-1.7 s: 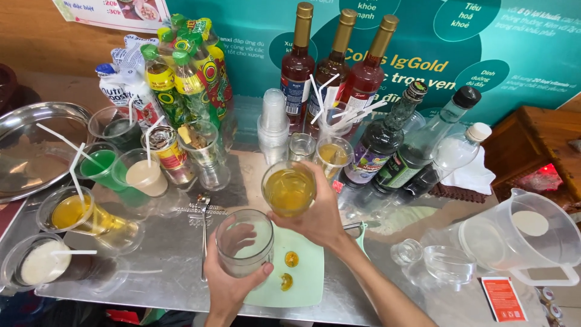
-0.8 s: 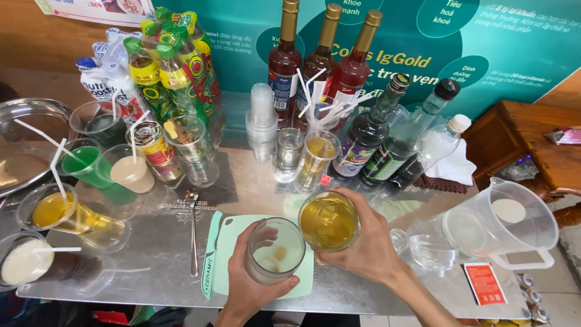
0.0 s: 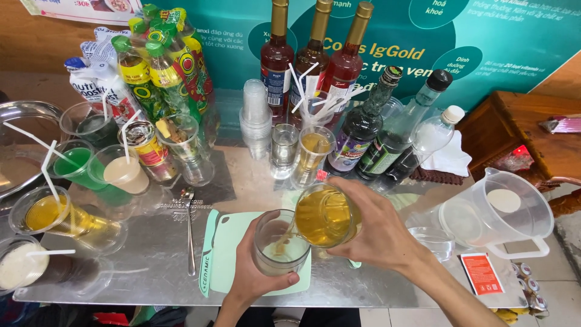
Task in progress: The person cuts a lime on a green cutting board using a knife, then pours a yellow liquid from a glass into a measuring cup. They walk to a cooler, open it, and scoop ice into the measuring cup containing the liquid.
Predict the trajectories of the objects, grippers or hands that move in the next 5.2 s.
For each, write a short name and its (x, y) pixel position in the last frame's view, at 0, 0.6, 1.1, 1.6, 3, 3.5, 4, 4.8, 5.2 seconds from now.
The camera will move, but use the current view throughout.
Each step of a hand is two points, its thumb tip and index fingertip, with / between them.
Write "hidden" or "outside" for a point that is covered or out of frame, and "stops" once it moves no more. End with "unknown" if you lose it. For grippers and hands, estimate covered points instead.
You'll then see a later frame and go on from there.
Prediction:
tall drinking glass of yellow liquid: (326, 215) (328, 209) (331, 202) (333, 201) (354, 194) (297, 177) (247, 154) (231, 138) (230, 139)
clear measuring cup: (281, 243) (285, 249) (292, 250) (295, 248) (291, 229) (264, 260) (236, 281) (248, 285) (242, 284)
left hand: (299, 274)/(278, 212) (289, 267)/(292, 213) (293, 258)/(301, 213) (297, 261)/(305, 211) (305, 270)/(295, 194) (287, 286)/(254, 227) (266, 309)/(221, 247) (245, 283)/(237, 257) (277, 305)/(229, 252)
right hand: (320, 253)/(329, 179) (330, 243)/(325, 174) (331, 233)/(333, 166) (331, 231)/(334, 168) (326, 224)/(357, 161) (277, 206)/(304, 153) (227, 164)/(256, 125) (209, 147)/(242, 110) (214, 140)/(250, 109)

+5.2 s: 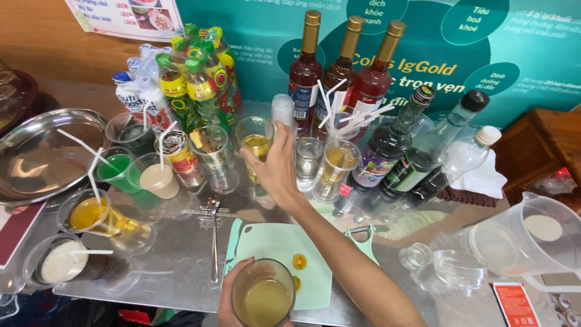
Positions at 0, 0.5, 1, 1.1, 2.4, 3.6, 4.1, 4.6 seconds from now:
clear measuring cup: (263, 294) (268, 290) (315, 287) (336, 288) (367, 304) outside outside outside
left hand: (297, 319)/(251, 260) (302, 315)/(255, 255) (343, 319)/(303, 252) (359, 319)/(326, 254) outside/(353, 268) outside/(267, 308) outside outside
right hand: (242, 150)/(277, 122) (293, 179)/(280, 184) (354, 284)/(348, 268) (356, 320)/(362, 271) (364, 310)/(366, 269) unknown

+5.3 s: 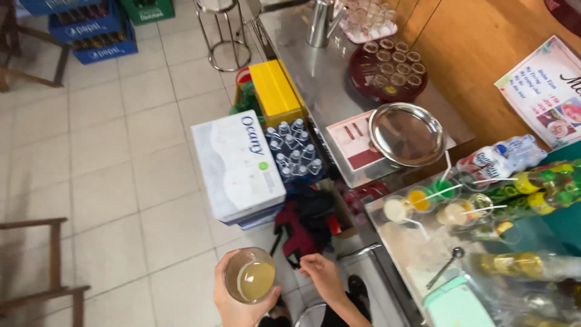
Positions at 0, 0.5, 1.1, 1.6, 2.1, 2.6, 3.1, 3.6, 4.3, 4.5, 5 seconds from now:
clear measuring cup: (251, 275) (162, 267) (143, 160) (165, 107) (201, 82) (289, 72) (330, 85) stops
yellow foam cooler lid with white underside: (273, 88) (273, 88) (273, 88) (273, 88) (273, 88) (273, 88) (273, 88) (273, 88) (270, 91) (271, 87) (267, 69)
left hand: (279, 289)/(236, 254) (178, 266)/(132, 246) (144, 156)/(119, 125) (148, 100)/(162, 79) (177, 74)/(195, 43) (213, 63)/(215, 61) (215, 71)/(214, 73) (235, 51)/(234, 56) (262, 69)/(264, 64) (259, 62)/(265, 57) (275, 47)/(268, 54)
right hand: (304, 261)/(302, 261) (269, 247)/(267, 252) (195, 158)/(193, 158) (120, 78)/(167, 76) (165, 48)/(199, 48) (267, 34)/(296, 57) (319, 51)/(336, 68) (322, 54)/(341, 71) (290, 87)/(289, 111) (290, 89)/(289, 113) (283, 74)/(285, 99)

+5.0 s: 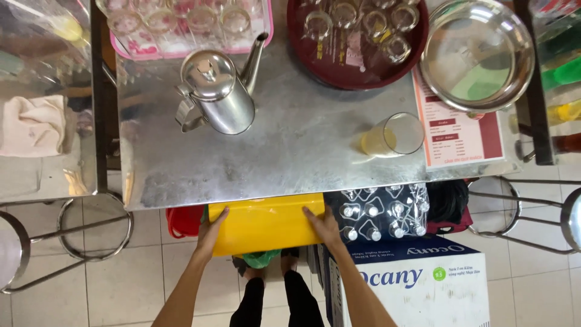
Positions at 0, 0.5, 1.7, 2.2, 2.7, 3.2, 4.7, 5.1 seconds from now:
yellow foam cooler lid with white underside: (266, 224) (239, 261) outside outside outside outside (316, 157) (315, 158)
yellow foam cooler box with white interior: hidden (247, 248) (373, 292) (390, 286) (399, 279) stops
left hand: (237, 204)/(221, 209) (192, 265)/(189, 264) outside outside outside outside (315, 216)/(309, 210) (304, 232)/(302, 225)
right hand: (299, 204)/(321, 204) (287, 259)/(296, 244) outside outside outside outside (398, 156)/(445, 122) (395, 156)/(430, 125)

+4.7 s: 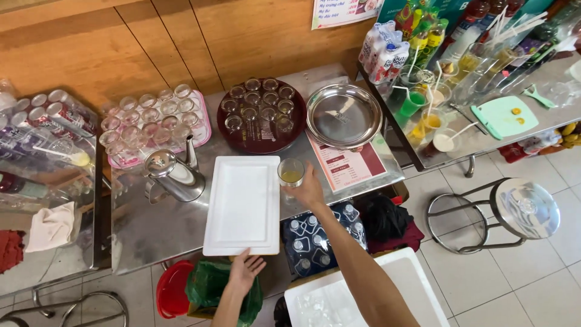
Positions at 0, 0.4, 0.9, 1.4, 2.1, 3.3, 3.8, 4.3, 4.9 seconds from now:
clear measuring cup: (290, 174) (290, 177) (288, 184) (298, 276) (280, 324) outside outside outside outside
left hand: (249, 248)/(249, 248) (243, 263)/(243, 260) (289, 225)/(258, 201) (332, 304)/(297, 270) outside outside outside outside outside
right hand: (280, 188)/(307, 161) (279, 188)/(298, 165) (280, 204)/(297, 170) outside/(336, 267) (361, 320)/(333, 287) outside/(326, 298) outside/(329, 323) outside/(358, 305) outside

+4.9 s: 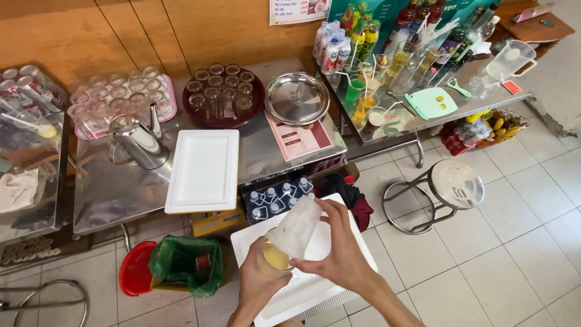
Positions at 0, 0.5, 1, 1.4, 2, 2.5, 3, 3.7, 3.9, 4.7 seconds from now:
clear measuring cup: (275, 256) (262, 254) (227, 271) (239, 278) (244, 276) (243, 276) (225, 277) (280, 234) (280, 239) (224, 227)
translucent plastic scoop cup: (296, 227) (295, 223) (315, 244) (285, 256) (272, 264) (271, 269) (279, 263) (310, 203) (303, 210) (302, 239)
left hand: (291, 275)/(268, 237) (277, 272)/(253, 237) (251, 287)/(222, 260) (259, 291)/(228, 264) (263, 291)/(228, 263) (263, 291)/(229, 263) (250, 290)/(216, 264) (291, 254)/(271, 215) (299, 252)/(276, 216) (247, 242)/(216, 220)
right hand: (290, 264)/(313, 199) (286, 259)/(316, 203) (306, 262)/(317, 225) (273, 288)/(290, 245) (274, 296)/(261, 272) (279, 298)/(261, 265) (275, 264)/(272, 251) (298, 226)/(328, 171) (290, 242)/(318, 181) (286, 250)/(322, 229)

